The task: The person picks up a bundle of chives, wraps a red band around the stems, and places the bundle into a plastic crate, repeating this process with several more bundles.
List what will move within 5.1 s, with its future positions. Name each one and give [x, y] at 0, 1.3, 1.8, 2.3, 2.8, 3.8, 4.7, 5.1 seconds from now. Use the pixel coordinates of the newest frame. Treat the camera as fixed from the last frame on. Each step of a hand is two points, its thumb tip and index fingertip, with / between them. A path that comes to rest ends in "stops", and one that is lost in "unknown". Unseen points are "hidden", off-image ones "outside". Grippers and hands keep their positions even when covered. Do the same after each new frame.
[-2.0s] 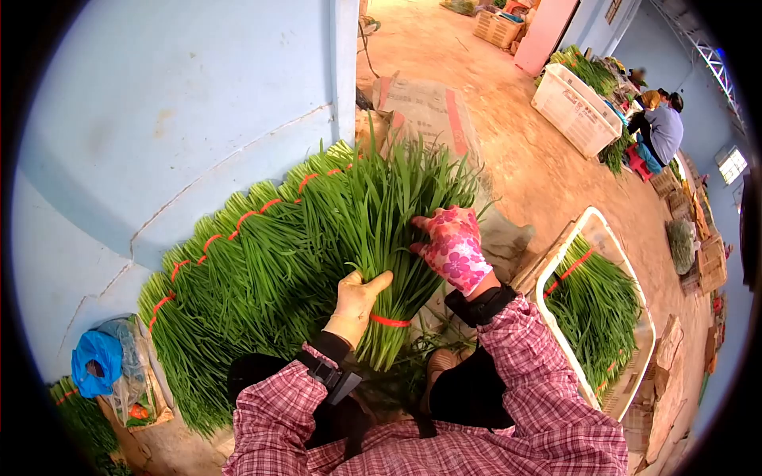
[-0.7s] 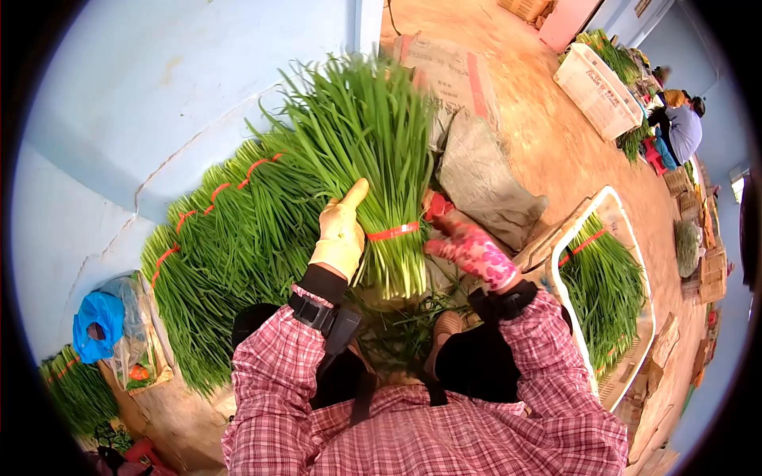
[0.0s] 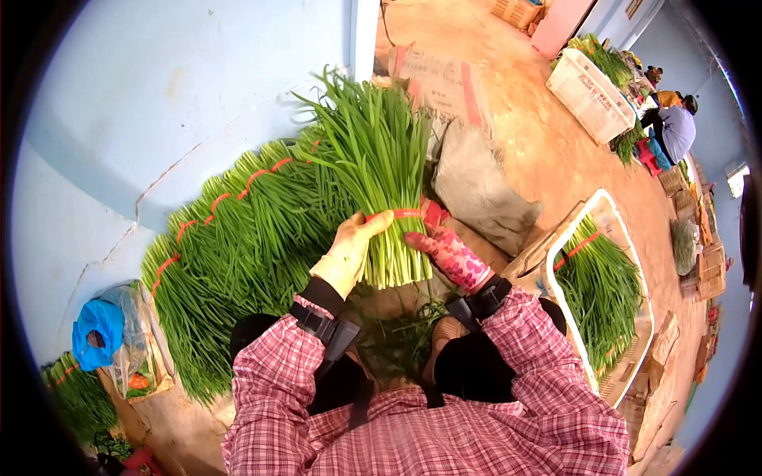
chive bundle with red band: [381, 178] [212, 167] [219, 148] [213, 171] [229, 171] [275, 176] [269, 173] [262, 173]
red cloth rag: [433, 213] [433, 212] [304, 183] [400, 180] [373, 192] [349, 153] [347, 161] [385, 163]
left hand: [390, 213]/[387, 208] [239, 179]/[251, 177] [267, 171]/[277, 164] [241, 163]/[250, 181] [235, 160]/[267, 154] [256, 162]/[298, 153] [255, 164]/[295, 154] [241, 169]/[276, 152]
right hand: [411, 235]/[404, 233] [439, 211]/[439, 204] [331, 202]/[317, 174] [400, 206]/[389, 172] [373, 215]/[360, 174] [350, 144]/[348, 114] [334, 170]/[325, 108] [385, 141]/[384, 122]

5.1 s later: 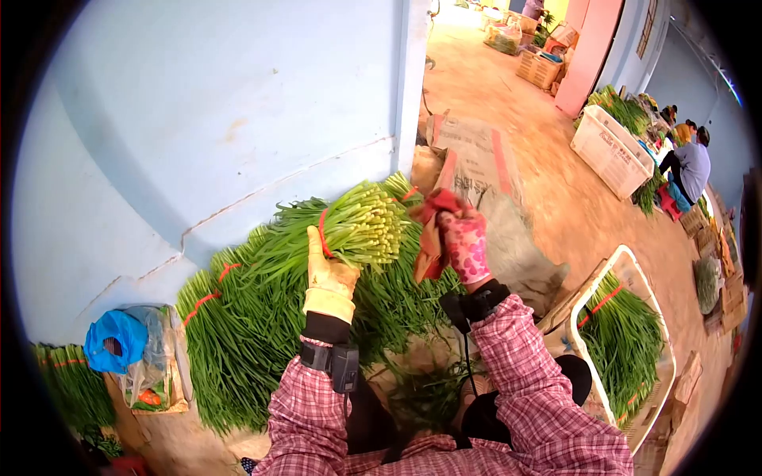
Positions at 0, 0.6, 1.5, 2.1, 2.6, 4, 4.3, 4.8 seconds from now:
chive bundle with red band: [324, 232] [302, 233] [313, 221] [316, 222] [320, 224] [353, 192] [436, 204] [550, 269]
red cloth rag: [433, 232] [380, 289] stops
left hand: [306, 226]/[337, 215] [297, 227]/[324, 214] [300, 222]/[333, 208] [300, 221]/[333, 207] [294, 223]/[330, 212] [382, 237]/[382, 226] [404, 255]/[411, 260] [449, 264]/[487, 272]
right hand: [436, 214]/[435, 196] [387, 225]/[389, 221] [403, 219]/[403, 213] [413, 234]/[414, 230] [423, 261]/[420, 255] [421, 260]/[431, 225] [456, 275]/[481, 229] [484, 337]/[487, 291]

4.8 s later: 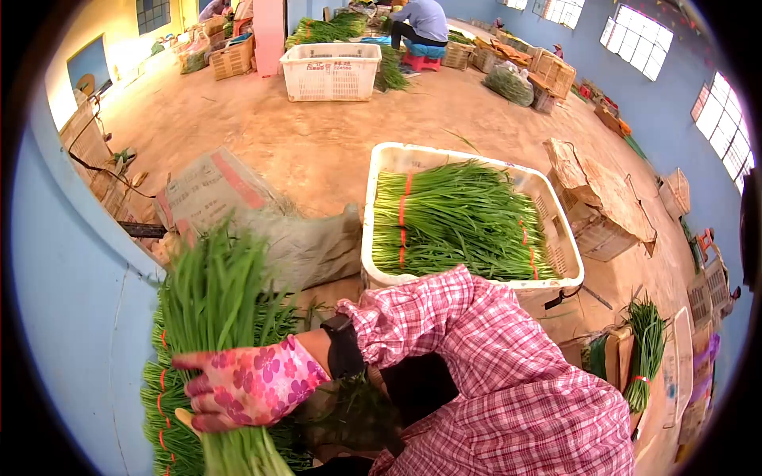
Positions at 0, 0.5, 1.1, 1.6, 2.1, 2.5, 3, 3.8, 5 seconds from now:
chive bundle with red band: [226, 339] [414, 141] [447, 206] [425, 198] [444, 200] stops
red cloth rag: [232, 392] [232, 392] [232, 392] [232, 392] [232, 392] [232, 392] [232, 392] [232, 392] [153, 353]
chive bundle with red band: hidden hidden hidden [209, 338] [209, 338] [209, 338] [190, 351] [151, 399] [210, 406]
left hand: [181, 399]/[218, 362] [180, 394]/[197, 361] [201, 371]/[216, 350] [130, 415]/[129, 389] [145, 419]/[150, 399] [153, 412]/[160, 391] [154, 403]/[162, 386] [140, 434]/[120, 403] [164, 421]/[153, 393]
right hand: [260, 425]/[196, 420] [462, 89]/[445, 87] [407, 242]/[406, 217] [391, 226]/[387, 204] [182, 331]/[180, 322] [170, 333]/[170, 327] [167, 362]/[163, 335] [163, 433]/[115, 407] [168, 389]/[154, 376]

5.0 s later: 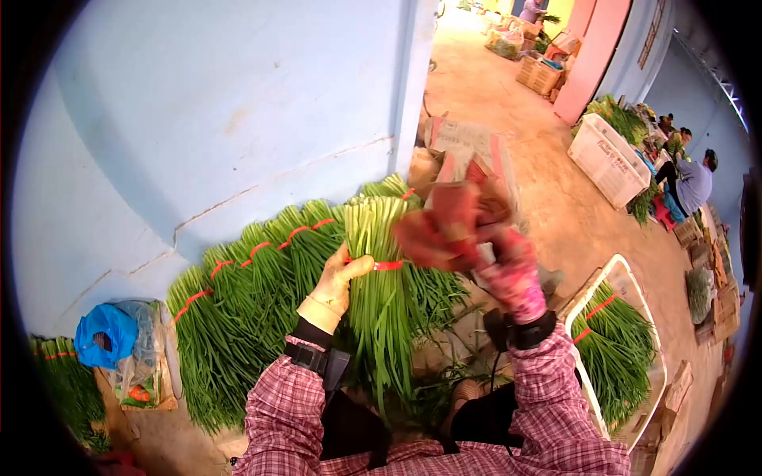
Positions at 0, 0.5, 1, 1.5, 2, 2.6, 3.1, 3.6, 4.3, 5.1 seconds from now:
red cloth rag: [450, 220] [422, 216] [395, 239] [415, 227] [420, 232] [451, 231] [477, 275] [460, 275] [432, 244] [457, 234]
chive bundle with red band: [379, 286] [407, 306] [383, 309] [370, 286] [392, 290] [402, 298] [412, 298] [416, 287] [413, 325] [414, 322]
left hand: [372, 259]/[374, 232] [422, 288]/[408, 238] [426, 276]/[409, 243] [413, 289]/[403, 245] [430, 293]/[416, 256] [429, 298]/[422, 250] [435, 306]/[432, 246] [444, 286]/[421, 224] [423, 285]/[427, 254] [432, 296]/[433, 265]
right hand: [462, 256]/[465, 237] [435, 227]/[428, 211] [410, 249]/[392, 236] [432, 235]/[421, 219] [433, 251]/[426, 235] [457, 231]/[451, 220] [480, 267]/[465, 251] [452, 269]/[455, 246] [445, 265]/[433, 225] [456, 226]/[444, 208]

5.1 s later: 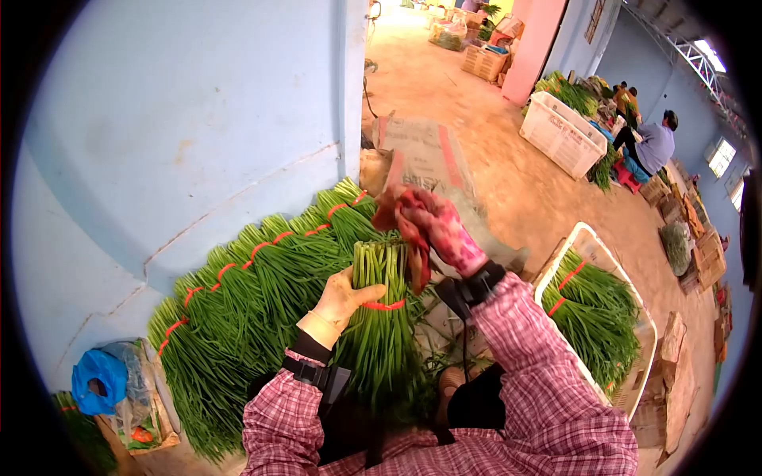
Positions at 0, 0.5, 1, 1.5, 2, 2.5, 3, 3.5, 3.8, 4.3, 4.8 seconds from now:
red cloth rag: [402, 226] [399, 258] [366, 258] [371, 238] [394, 267] stops
chive bundle with red band: [381, 319] [366, 325] [358, 322] [352, 312] [360, 314] [358, 318] [352, 316] [354, 312] [361, 315] [366, 319] [368, 326]
left hand: [387, 289]/[384, 260] [368, 288]/[370, 262] [347, 288]/[351, 260] [329, 276]/[341, 253] [336, 280]/[346, 256] [358, 276]/[355, 255] [360, 275]/[351, 249] [362, 276]/[348, 248] [375, 278]/[360, 248] [381, 286]/[369, 256] [382, 292]/[377, 262]
right hand: [397, 218]/[384, 203] [393, 243]/[378, 215] [365, 238]/[347, 213] [367, 213]/[368, 189] [376, 223]/[379, 217] [363, 261]/[357, 251] [361, 245]/[369, 239] [394, 248]/[396, 244] [387, 245]/[391, 240] [389, 266]/[388, 250] [386, 262]/[386, 257]

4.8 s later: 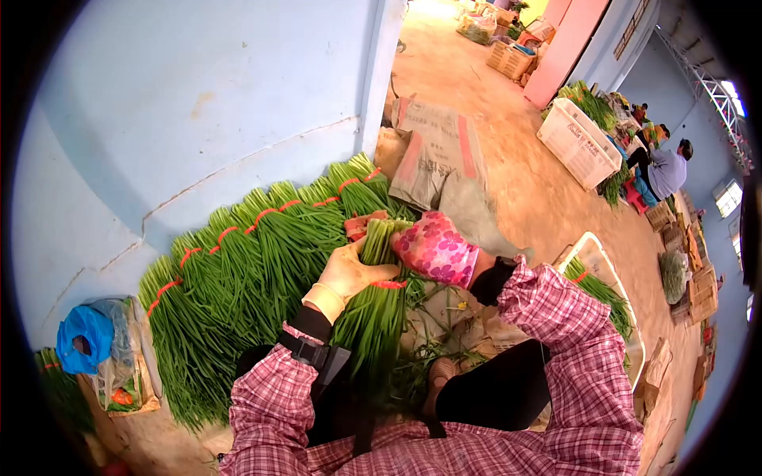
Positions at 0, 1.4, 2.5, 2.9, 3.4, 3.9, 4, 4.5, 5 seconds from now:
chive bundle with red band: [375, 305] [378, 295] [381, 295] [362, 289] [366, 288] [368, 275] [370, 273] [363, 254] [386, 274]
left hand: [395, 271]/[392, 239] [385, 266]/[386, 233] [384, 264]/[383, 234] [370, 255]/[369, 228] [367, 250]/[367, 229] [359, 246]/[357, 224] [362, 247]/[357, 222] [359, 247]/[356, 225] [383, 247]/[377, 220]
right hand: [404, 240]/[404, 235] [418, 240]/[422, 218] [433, 239]/[436, 232] [476, 256]/[474, 243] [478, 262]/[477, 262] [426, 413]/[413, 387] [419, 412]/[406, 383] [480, 460]/[448, 434] [430, 378]/[426, 379]

